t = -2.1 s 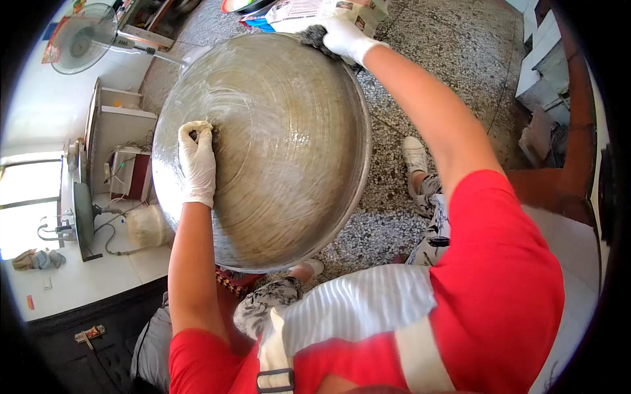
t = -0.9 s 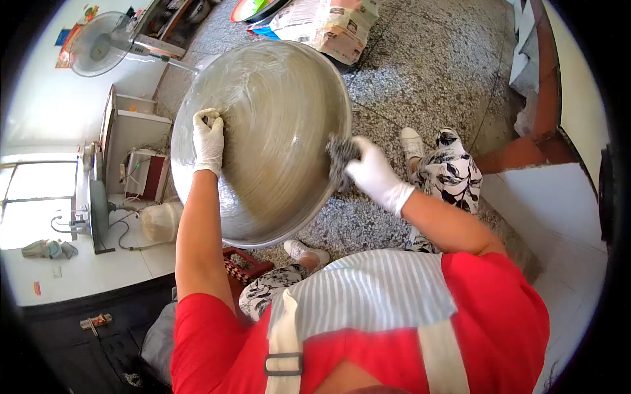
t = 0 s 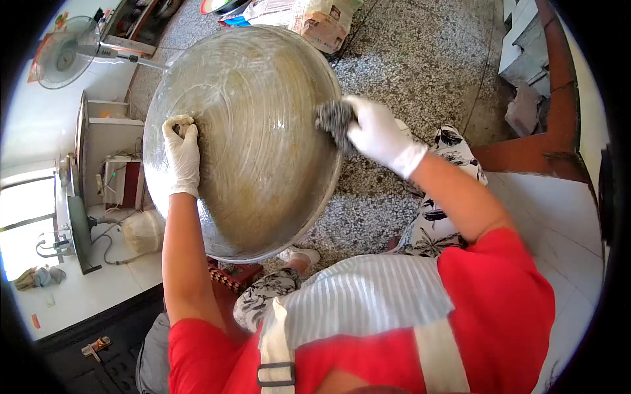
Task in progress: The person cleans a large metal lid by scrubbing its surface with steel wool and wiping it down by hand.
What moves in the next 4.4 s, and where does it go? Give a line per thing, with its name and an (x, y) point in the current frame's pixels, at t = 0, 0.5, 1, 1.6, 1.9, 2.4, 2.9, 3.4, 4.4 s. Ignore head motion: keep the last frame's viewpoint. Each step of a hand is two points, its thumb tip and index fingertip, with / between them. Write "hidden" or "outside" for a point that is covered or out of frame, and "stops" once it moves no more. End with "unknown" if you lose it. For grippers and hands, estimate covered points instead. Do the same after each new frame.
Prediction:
steel wool scrubber: (335, 122) (333, 137) (330, 100) (330, 127) (309, 48) (329, 92) (323, 165) (314, 172) (315, 72)
right hand: (352, 124)/(336, 110) (357, 129)/(335, 114) (346, 95)/(330, 84) (349, 123)/(337, 112) (319, 45)/(308, 30) (341, 95)/(328, 78) (346, 162)/(332, 142) (334, 168)/(334, 166) (332, 85)/(337, 78)

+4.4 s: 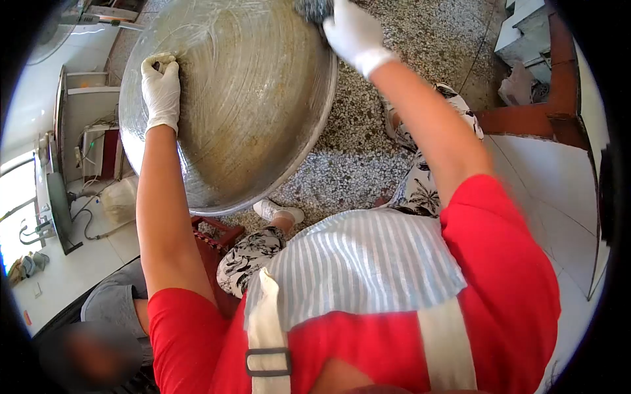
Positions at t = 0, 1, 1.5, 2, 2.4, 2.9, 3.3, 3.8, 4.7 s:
steel wool scrubber: (314, 10) (320, 56) outside (334, 112) (323, 113) (332, 109) (322, 10) (318, 2) (316, 4)
right hand: (331, 23)/(336, 17) (339, 63)/(336, 49) outside (336, 118)/(336, 101) (337, 116)/(341, 90) (348, 107)/(341, 84) (336, 12)/(329, 1) (331, 2)/outside outside

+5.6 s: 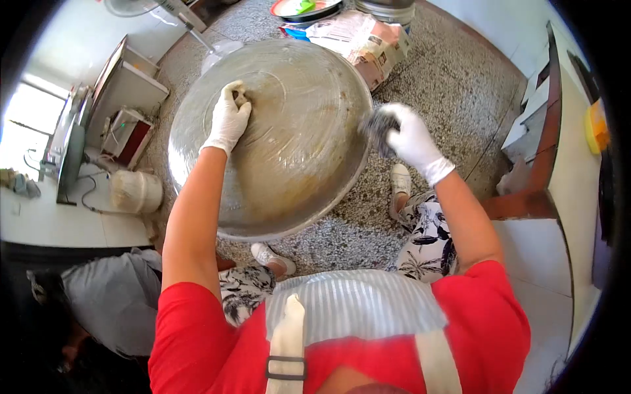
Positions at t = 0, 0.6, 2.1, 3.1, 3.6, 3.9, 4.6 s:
large round metal lid: (270, 139) (243, 156) (223, 172) (235, 163) (234, 163) (239, 159) (239, 159)
steel wool scrubber: (379, 129) (317, 113) (261, 109) (321, 103) (338, 98) (235, 215) (321, 95)
left hand: (245, 102)/(240, 87) (185, 208)/(192, 201) (190, 211)/(196, 200) (193, 209)/(203, 197) stops
right hand: (390, 130)/(380, 114) (328, 117)/(314, 91) (255, 108)/(259, 102) (318, 102)/(317, 98) (334, 97)/(333, 93) (242, 213)/(235, 209) (312, 92)/(316, 89)

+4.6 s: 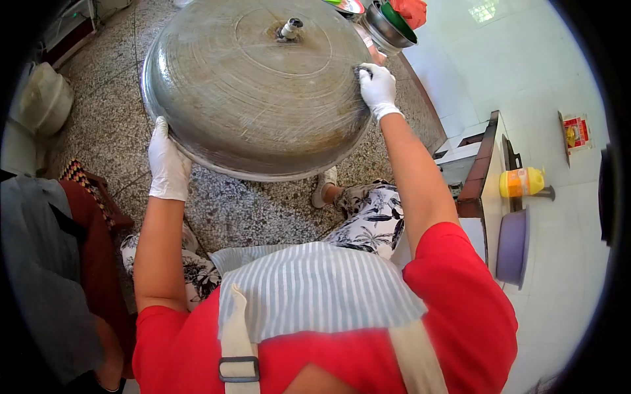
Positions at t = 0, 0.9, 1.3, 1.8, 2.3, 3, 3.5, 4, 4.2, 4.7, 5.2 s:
large round metal lid: (257, 82) (252, 86) (247, 84) (248, 83) (245, 85) (245, 84) (248, 84) (245, 83) (248, 86) (251, 89) (253, 87)
steel wool scrubber: (363, 74) (224, 69) (223, 100) (231, 139) (227, 139) (183, 99) (190, 126) (301, 136) (278, 117) (338, 96) (351, 80)
right hand: (359, 68)/(359, 67) (227, 67)/(224, 58) (228, 98)/(218, 91) (242, 135)/(227, 130) (237, 136)/(220, 132) (186, 92)/(178, 90) (192, 121)/(180, 117) (308, 131)/(297, 127) (268, 100)/(265, 94) (335, 88)/(334, 82) (348, 73)/(349, 72)

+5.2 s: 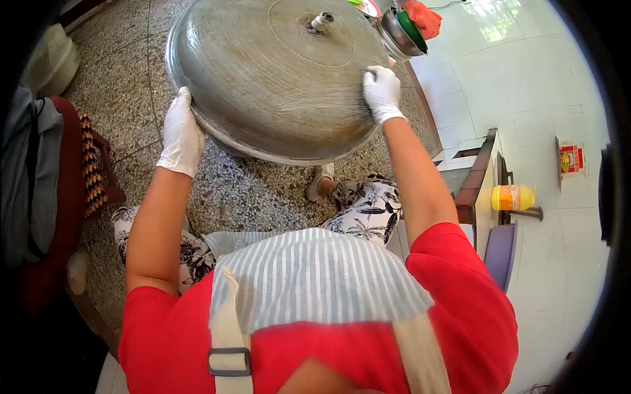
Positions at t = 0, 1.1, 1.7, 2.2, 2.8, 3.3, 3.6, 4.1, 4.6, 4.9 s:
large round metal lid: (277, 69) (279, 69) (285, 67) (296, 68) (298, 72) (306, 71) (306, 71) (306, 71) (273, 72) (274, 72)
steel wool scrubber: (368, 78) (349, 83) (330, 103) (379, 98) (365, 97) (369, 121) (370, 123) (353, 80) (357, 108) (371, 88)
left hand: (186, 84)/(197, 81) (184, 85)/(194, 83) (182, 87)/(194, 84) (185, 87)/(193, 86) (178, 88)/(189, 86) (165, 86)/(158, 89) (333, 101)/(330, 93) (358, 85)/(347, 63) (349, 123)/(366, 100) (367, 90)/(380, 87)
right hand: (366, 71)/(367, 70) (349, 77)/(348, 74) (334, 102)/(331, 96) (383, 94)/(379, 91) (369, 95)/(362, 93) (391, 109)/(379, 94) (391, 112)/(378, 97) (429, 103)/(405, 83) (392, 106)/(377, 103) (389, 105)/(373, 97)

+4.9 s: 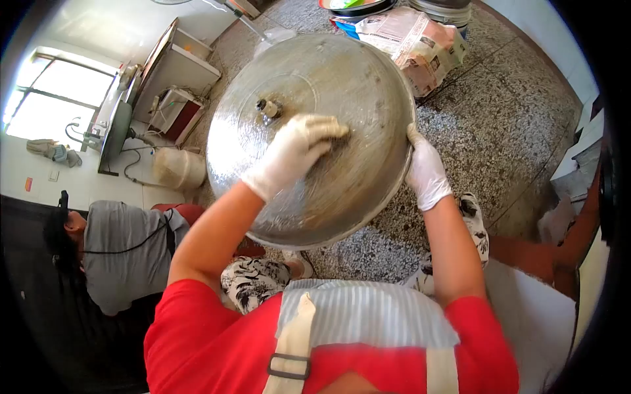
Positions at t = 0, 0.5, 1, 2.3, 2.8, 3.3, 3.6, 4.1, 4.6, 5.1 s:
steel wool scrubber: (330, 143) (367, 139) (371, 110) (381, 98) (389, 94) (395, 90) (399, 87) (402, 119) (392, 148) (381, 179)
left hand: (327, 148)/(345, 131) (373, 140)/(395, 131) (375, 103)/(394, 98) (375, 93)/(392, 93) (377, 159)/(399, 165) (367, 182)/(389, 188) (398, 83)/(412, 82) (396, 115)/(412, 115) (392, 151)/(408, 155) (365, 187)/(382, 190)
right hand: (411, 122)/(395, 121) (405, 133)/(384, 131) (410, 132)/(388, 132) (412, 134)/(392, 133) (413, 135)/(393, 131) (412, 132)/(392, 129) (411, 131)/(393, 132) (408, 132)/(390, 132) (410, 131)/(390, 130) (406, 131)/(388, 135)

